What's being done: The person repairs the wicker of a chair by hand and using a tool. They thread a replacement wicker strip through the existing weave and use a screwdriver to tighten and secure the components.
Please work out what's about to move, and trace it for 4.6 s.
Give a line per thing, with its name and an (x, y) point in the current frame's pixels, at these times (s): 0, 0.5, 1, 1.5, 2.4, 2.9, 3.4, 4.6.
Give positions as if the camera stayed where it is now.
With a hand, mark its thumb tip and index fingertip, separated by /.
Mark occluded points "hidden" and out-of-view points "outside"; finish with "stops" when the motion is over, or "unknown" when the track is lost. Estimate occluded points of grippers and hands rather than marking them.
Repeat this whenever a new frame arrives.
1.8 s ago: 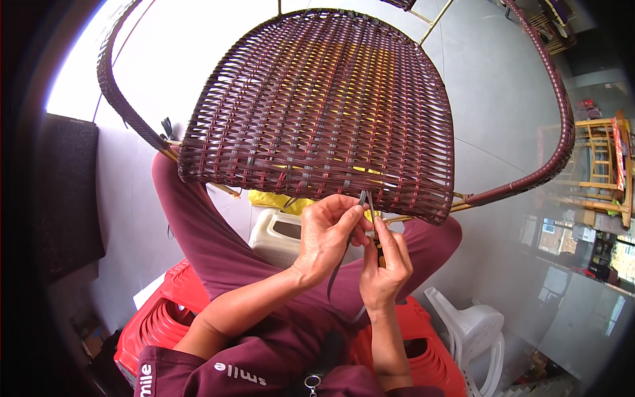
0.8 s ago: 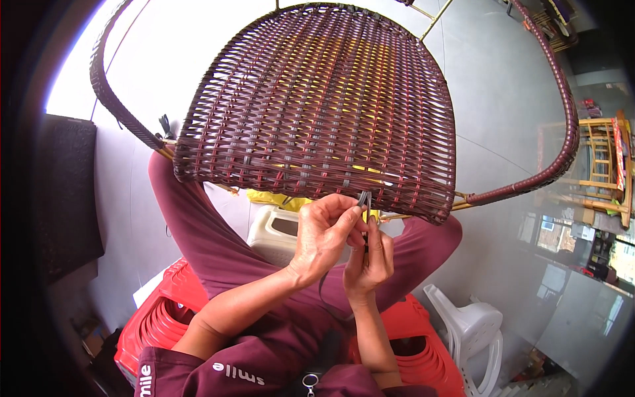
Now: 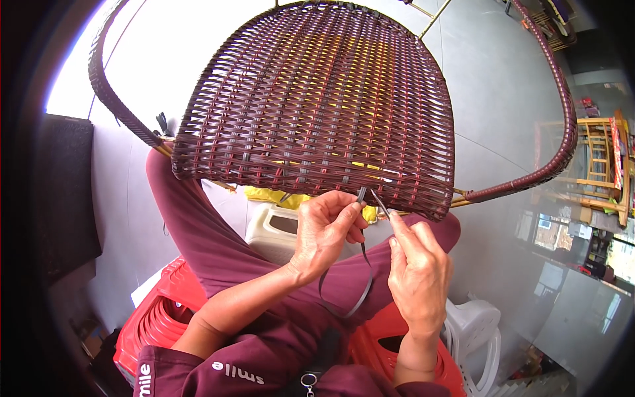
yellow and black screwdriver: (391, 218) (383, 218) (367, 222) (366, 216) (399, 208) (403, 203) (402, 188) (394, 190)
right hand: (396, 243)/(397, 215) (388, 248)/(387, 212) (361, 228)/(373, 205) (352, 223)/(370, 204) (410, 225)/(404, 202) (423, 221)/(410, 198) (412, 191)/(403, 185) (399, 198)/(391, 185)

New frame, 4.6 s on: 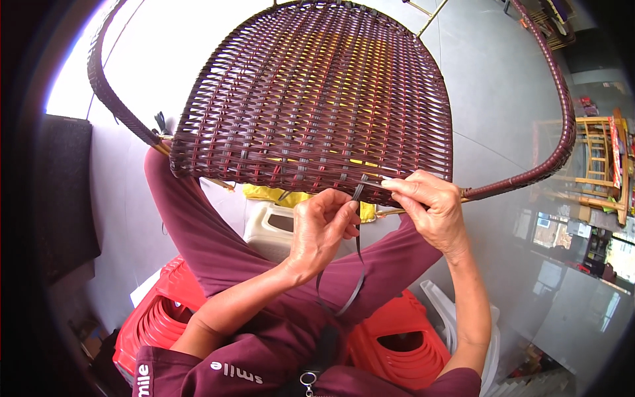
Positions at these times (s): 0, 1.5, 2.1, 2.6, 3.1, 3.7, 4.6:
yellow and black screwdriver: (392, 188) (574, 163) hidden hidden hidden (444, 192) (420, 195)
dark gray wicker strip: (319, 283) (385, 174) (434, 138) (445, 110) (369, 103) (378, 133) (400, 125)
left hand: (354, 202)/(352, 208) (351, 270)/(348, 267) (365, 226)/(359, 223) (367, 170)/(371, 159) (366, 123)/(365, 142) (376, 163)/(364, 158) (369, 162)/(373, 163)
right hand: (397, 196)/(389, 182) (590, 97)/(577, 86) unknown

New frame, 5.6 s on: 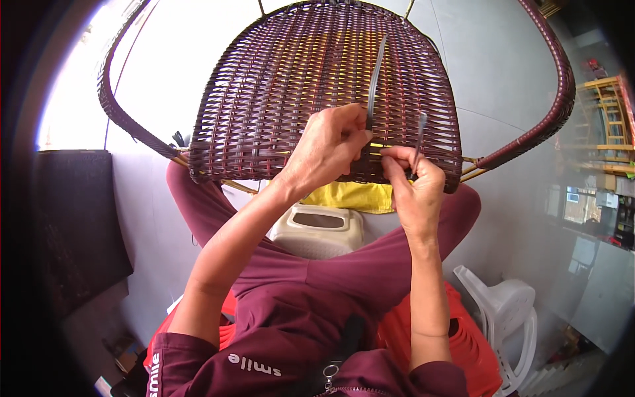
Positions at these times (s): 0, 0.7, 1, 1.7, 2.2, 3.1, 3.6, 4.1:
yellow and black screwdriver: (415, 163) (405, 156) (413, 157) (411, 147) (425, 180) (415, 166) (362, 210) (347, 231)
dark gray wicker strip: (371, 104) (404, 114) (404, 115) (397, 112) (387, 104) (425, 81) (318, 78) (290, 79)
left hand: (367, 138)/(357, 142) (368, 145)/(375, 134) (365, 161)/(369, 150) (366, 158)/(360, 152) (374, 143)/(361, 139) (438, 37)/(434, 41) unknown
right hand: (386, 160)/(386, 155) (379, 157)/(385, 154) (380, 159)/(385, 156) (379, 147)/(385, 144) (403, 176)/(407, 174) (371, 155)/(379, 131) (344, 234)/(344, 223) (323, 254)/(321, 247)

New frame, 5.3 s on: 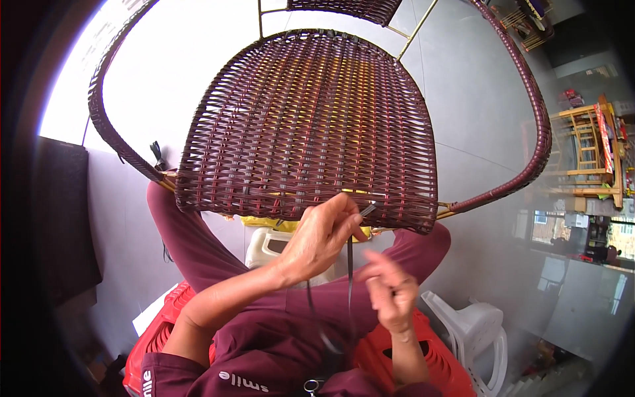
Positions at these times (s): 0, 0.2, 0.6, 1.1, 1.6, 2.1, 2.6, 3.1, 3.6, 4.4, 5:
yellow and black screwdriver: (395, 250) (410, 247) (390, 222) (392, 220) (393, 212) (395, 202) (405, 211) (405, 211) (406, 215) (401, 215) (398, 208)
dark gray wicker strip: (350, 278) (325, 290) (316, 297) (312, 299) (310, 300) (352, 219) stops
left hand: (358, 213)/(352, 221) (347, 221)/(344, 227) (344, 222)/(345, 229) (344, 225)/(343, 229) stops
right hand: (367, 283)/(364, 268) (398, 255)/(402, 229) (394, 239)/(391, 211) (400, 234)/(394, 216) (404, 219)/(399, 210) (407, 204)/(399, 200) (413, 212)/(406, 206) (412, 215)/(403, 206) (411, 223)/(404, 210) (406, 224)/(399, 210) (408, 212)/(402, 209)

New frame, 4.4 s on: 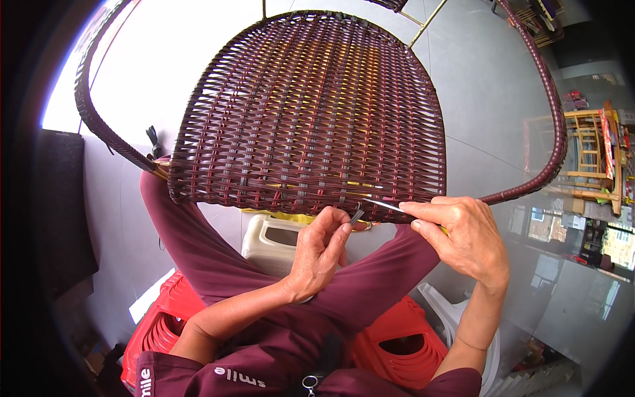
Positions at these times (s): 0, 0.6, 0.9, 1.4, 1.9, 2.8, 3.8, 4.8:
yellow and black screwdriver: (411, 212) (409, 205) (408, 205) (410, 211) (403, 219) (402, 220) (390, 228) (384, 226)
dark gray wicker strip: (356, 216) (357, 216) (356, 216) (357, 215) (357, 216) (357, 215) (359, 210) (340, 252)
left hand: (346, 224)/(347, 226) (346, 224)/(346, 226) (346, 225)/(347, 226) (346, 224)/(347, 226) (347, 223)/(347, 226) (346, 222)/(347, 225) (353, 216)/(351, 225) (351, 203)/(348, 217)
right hand: (416, 223)/(409, 207) (419, 210)/(412, 206) (420, 209)/(411, 205) (419, 224)/(412, 208) (405, 234)/(403, 213) (405, 235)/(401, 214) (386, 235)/(392, 218) (381, 233)/(388, 218)

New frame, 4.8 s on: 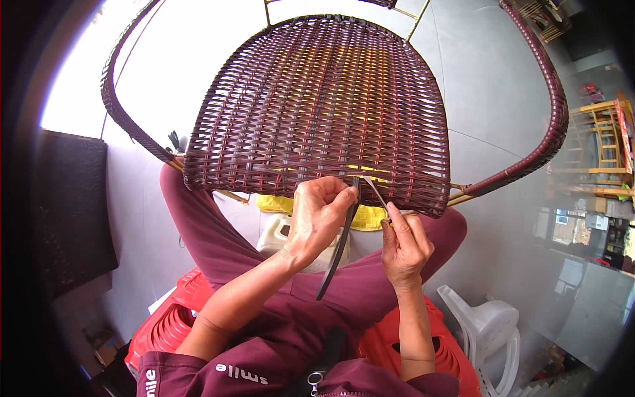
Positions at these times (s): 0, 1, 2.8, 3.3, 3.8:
yellow and black screwdriver: (388, 213) (405, 232) (407, 173) (411, 177) (413, 178)
dark gray wicker strip: (343, 238) (362, 220) (361, 202) stops
left hand: (353, 189)/(351, 203) (361, 185)/(347, 195) (359, 207)/(352, 220) stops
right hand: (386, 221)/(391, 204) (401, 238)/(406, 218) (418, 175)/(412, 177) (421, 181)/(417, 183) (419, 185)/(418, 183)

